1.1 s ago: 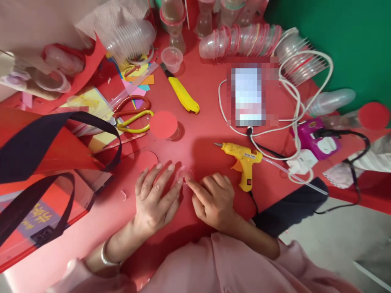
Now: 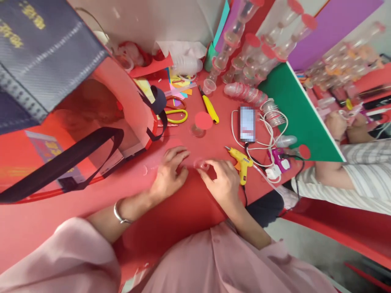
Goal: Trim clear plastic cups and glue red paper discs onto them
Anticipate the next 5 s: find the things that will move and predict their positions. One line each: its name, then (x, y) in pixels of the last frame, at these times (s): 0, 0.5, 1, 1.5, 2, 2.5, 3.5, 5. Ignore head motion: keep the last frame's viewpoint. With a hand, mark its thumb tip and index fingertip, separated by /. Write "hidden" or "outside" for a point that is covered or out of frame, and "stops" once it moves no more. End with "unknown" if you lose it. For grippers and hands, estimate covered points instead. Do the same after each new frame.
clear plastic cup with red paper disc: (200, 165) (200, 166) (201, 166) (194, 167) (191, 162) (195, 166) (199, 173) (202, 170)
left hand: (183, 166)/(192, 155) (183, 167)/(192, 156) (195, 172)/(191, 151) (200, 183)/(192, 163) (197, 174)/(187, 162) (198, 181)/(192, 165) (200, 189)/(195, 171) (198, 183)/(196, 166)
right hand: (201, 169)/(205, 164) (202, 172)/(203, 166) (204, 174)/(206, 167) (196, 177)/(200, 169) (220, 179)/(223, 171) (194, 182)/(206, 151) (198, 181)/(211, 151) (199, 182)/(203, 166)

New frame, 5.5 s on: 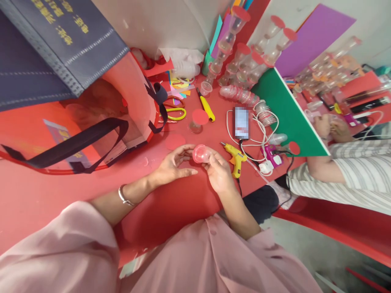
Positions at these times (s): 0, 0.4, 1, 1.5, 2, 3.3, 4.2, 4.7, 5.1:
clear plastic cup with red paper disc: (202, 155) (203, 154) (207, 156) (212, 154) (219, 150) (206, 149) stops
left hand: (196, 174)/(196, 148) (198, 165)/(201, 160) (197, 167)/(196, 167) (197, 170)/(192, 172) (195, 168)/(192, 171) (201, 174)/(196, 174) (197, 167)/(197, 169) (200, 164)/(198, 167) (201, 165)/(199, 167)
right hand: (209, 155)/(204, 148) (210, 155)/(205, 149) (214, 158)/(213, 153) (220, 156)/(218, 151) (229, 150)/(226, 146) (205, 167)/(201, 172) (208, 165)/(203, 162) (214, 163)/(210, 162) (214, 162)/(211, 162)

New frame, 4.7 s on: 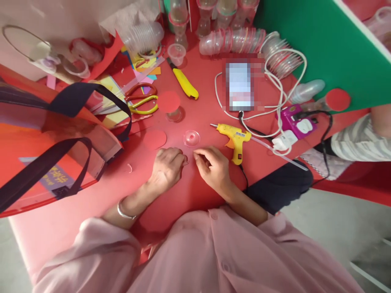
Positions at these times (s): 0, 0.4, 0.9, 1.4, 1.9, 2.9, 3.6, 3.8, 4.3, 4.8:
left hand: (185, 159)/(185, 162) (186, 159)/(186, 161) (185, 162)/(187, 164) (183, 158)/(181, 160) (180, 153)/(178, 148) (190, 164)/(190, 164) (16, 271)/(16, 272) (66, 226)/(64, 235) (181, 181)/(184, 181) (280, 250)/(286, 254)
right hand: (198, 155)/(194, 155) (199, 155)/(195, 155) (199, 155)/(195, 154) (201, 155)/(195, 151) (192, 148)/(186, 128) (190, 143)/(192, 127) (196, 153)/(191, 142) (191, 157)/(185, 151) (238, 172)/(230, 163) (303, 207)/(303, 201)

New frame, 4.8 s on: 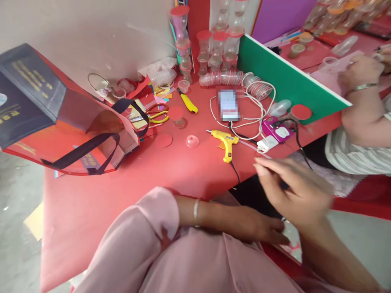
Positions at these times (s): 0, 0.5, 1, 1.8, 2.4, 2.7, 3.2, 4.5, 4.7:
left hand: (267, 237)/(274, 242) (172, 131)/(173, 131) (175, 132)/(178, 132) (174, 135)/(178, 139) (173, 138)/(182, 139) (177, 137)/(182, 138) (174, 135)/(176, 134) (176, 130)/(166, 121) (179, 147)/(178, 147)
right hand: (259, 169)/(254, 161) (199, 146)/(192, 134) (188, 142)/(189, 129) (189, 145)/(189, 134) (188, 161)/(181, 153) (189, 162)/(181, 154) (188, 160)/(182, 152) (201, 170)/(193, 161) (203, 169)/(195, 161)

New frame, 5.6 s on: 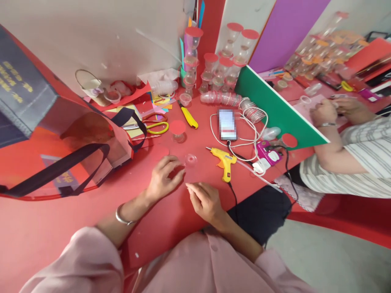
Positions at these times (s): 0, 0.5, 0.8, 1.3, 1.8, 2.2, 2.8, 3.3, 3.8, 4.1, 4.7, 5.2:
left hand: (183, 171)/(184, 166) (193, 169)/(190, 151) (194, 171)/(191, 151) (192, 166)/(190, 158) (190, 166)/(190, 154) (187, 161)/(184, 152) (188, 163)/(185, 155) (189, 164)/(186, 155) (189, 165)/(186, 156) (192, 170)/(190, 161) stops
right hand: (193, 191)/(185, 183) (235, 178)/(235, 173) (224, 171)/(231, 173) (222, 174)/(229, 185) (225, 174)/(228, 178) (193, 178)/(193, 164) (189, 206)/(187, 187) (193, 203)/(199, 180) (202, 210)/(211, 186) (222, 211)/(218, 202) (193, 171)/(195, 159) (191, 145)/(183, 131)

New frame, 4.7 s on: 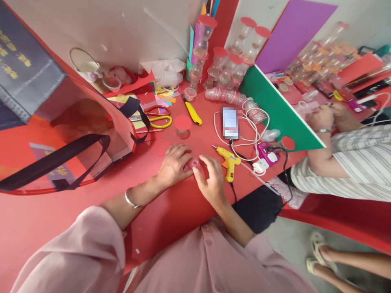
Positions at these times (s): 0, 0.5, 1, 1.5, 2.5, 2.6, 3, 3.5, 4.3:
clear plastic cup with red paper disc: (194, 164) (194, 164) (193, 163) (195, 161) (196, 167) (195, 167) (193, 169) (199, 169) (201, 172)
left hand: (195, 166)/(195, 159) (194, 167)/(193, 157) (196, 170)/(193, 157) (188, 161)/(193, 153) (188, 156)/(191, 153) (189, 156)/(189, 157) (175, 149)/(180, 161) (183, 158)/(186, 152) (193, 171)/(190, 174)
right hand: (198, 168)/(200, 156) (196, 142)/(189, 127) (203, 171)/(200, 167) (201, 172)/(203, 157) (192, 170)/(199, 157) (191, 171)/(198, 159) (189, 172)/(196, 161) (195, 175)/(204, 163) (198, 177)/(206, 167)

